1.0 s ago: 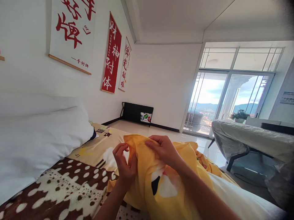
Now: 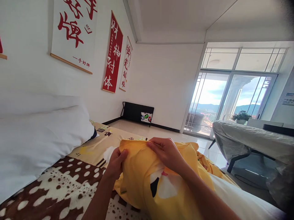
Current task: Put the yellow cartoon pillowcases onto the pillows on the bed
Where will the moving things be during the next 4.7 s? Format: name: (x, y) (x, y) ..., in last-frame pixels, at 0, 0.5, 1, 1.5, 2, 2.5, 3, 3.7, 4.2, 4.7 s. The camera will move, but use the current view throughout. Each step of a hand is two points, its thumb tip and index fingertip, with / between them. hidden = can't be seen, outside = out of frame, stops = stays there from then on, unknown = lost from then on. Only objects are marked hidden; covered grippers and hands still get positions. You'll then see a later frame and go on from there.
yellow cartoon pillowcase: (160, 177) (159, 181) (151, 181) (161, 189) (180, 136) (181, 125) (187, 137) (135, 140) (124, 169) (122, 161)
white pillow with dark stripe: (239, 200) (239, 200) (239, 200) outside outside outside outside outside outside (217, 216)
left hand: (127, 149)/(131, 152) (130, 150)/(130, 149) (126, 148)/(127, 150) (126, 161)/(124, 154) (151, 70)/(145, 73) (163, 55)/(151, 63) (149, 69)/(142, 70) (132, 69)/(120, 73) (116, 128)/(114, 130) (118, 131)/(116, 133)
right hand: (147, 143)/(152, 152) (146, 151)/(138, 152) (141, 163)/(151, 166) (188, 161)/(196, 169) (276, 166)/(270, 165) outside unknown

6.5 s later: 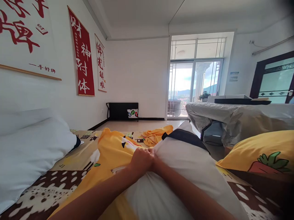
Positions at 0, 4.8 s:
yellow cartoon pillowcase: (109, 162) (102, 193)
white pillow with dark stripe: (179, 177) (170, 176)
left hand: (148, 155)/(149, 153) (70, 188)/(73, 184)
right hand: (137, 162)/(137, 156) (126, 178)/(119, 169)

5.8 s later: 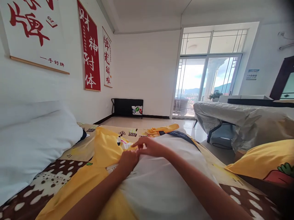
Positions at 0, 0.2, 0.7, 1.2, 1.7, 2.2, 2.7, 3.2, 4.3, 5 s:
yellow cartoon pillowcase: (103, 164) (103, 159) (105, 158) (114, 158) (111, 163) (116, 156) (116, 159) (114, 156) (114, 150) (116, 149)
white pillow with dark stripe: (168, 177) (168, 176) (175, 183) (180, 186) (186, 189) (178, 195) (177, 193) (178, 185) (184, 191) (179, 196)
left hand: (137, 153)/(136, 155) (138, 154)/(136, 155) (145, 148)/(147, 148) (152, 161)/(154, 162) (151, 179)/(153, 178) (120, 175)/(124, 170) (100, 140)/(96, 146) (94, 140)/(95, 142) (137, 170)/(141, 158) (149, 157)/(150, 158)
right hand: (138, 156)/(134, 150) (146, 148)/(149, 143) (142, 189)/(142, 175) unknown

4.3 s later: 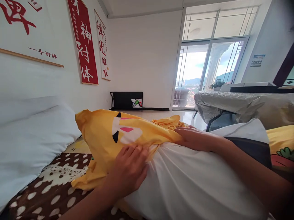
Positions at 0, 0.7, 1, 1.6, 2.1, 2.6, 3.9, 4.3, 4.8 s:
yellow cartoon pillowcase: (117, 142) (118, 142) (123, 141) (126, 127) (149, 140) hidden (144, 136) (144, 133) (145, 137)
white pillow with dark stripe: (188, 177) (183, 182) (185, 177) (183, 154) (179, 179) (177, 177) (159, 162) (151, 159) (152, 164)
left hand: (141, 161)/(144, 149) (153, 147)/(154, 148) (163, 152)/(162, 156) (157, 174)/(162, 156) (140, 166)/(140, 160) (153, 163)/(162, 170) (148, 157)/(152, 156) (129, 140)/(130, 149) (128, 149)/(127, 153)
right hand: (172, 141)/(173, 141) (174, 165)/(163, 140) (173, 151)/(165, 136) (177, 118)/(175, 114) (156, 164)/(149, 154) unknown

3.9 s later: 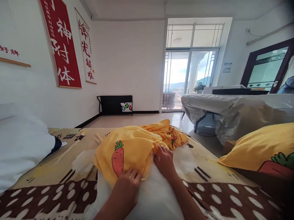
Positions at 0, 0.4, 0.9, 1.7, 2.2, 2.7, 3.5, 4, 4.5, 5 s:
yellow cartoon pillowcase: (129, 153) (127, 153) (127, 159) (132, 163) (132, 164) (131, 164) (133, 170) (132, 169) (133, 169) (131, 171)
white pillow with dark stripe: (149, 189) (136, 196) (137, 206) (137, 206) (137, 206) (137, 206) (137, 219) (137, 216) (137, 216) (132, 219)
left hand: (134, 186)/(139, 183) (97, 176)/(98, 191) (99, 187)/(98, 192) (114, 161)/(111, 169) (112, 161)/(111, 161) (113, 159)/(108, 167) (112, 183)/(104, 187) (122, 169)/(125, 163) (121, 164)/(123, 170) (112, 162)/(113, 164)
right hand: (158, 155)/(155, 145) (161, 153)/(157, 154) (156, 171)/(158, 179) (160, 155)/(161, 158) (156, 155)/(157, 157) (159, 155)/(163, 158) (163, 174)/(166, 175) (152, 165)/(149, 164) (152, 161)/(154, 166) (155, 162)/(154, 165)

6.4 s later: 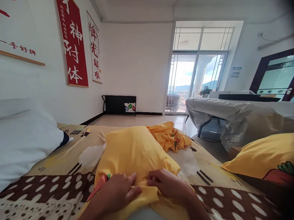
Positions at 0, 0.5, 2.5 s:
yellow cartoon pillowcase: (136, 165) (135, 164) (137, 145)
white pillow with dark stripe: (145, 214) (147, 208) (144, 190)
right hand: (149, 181)/(153, 188) (165, 206)/(162, 194) (188, 153)/(188, 145)

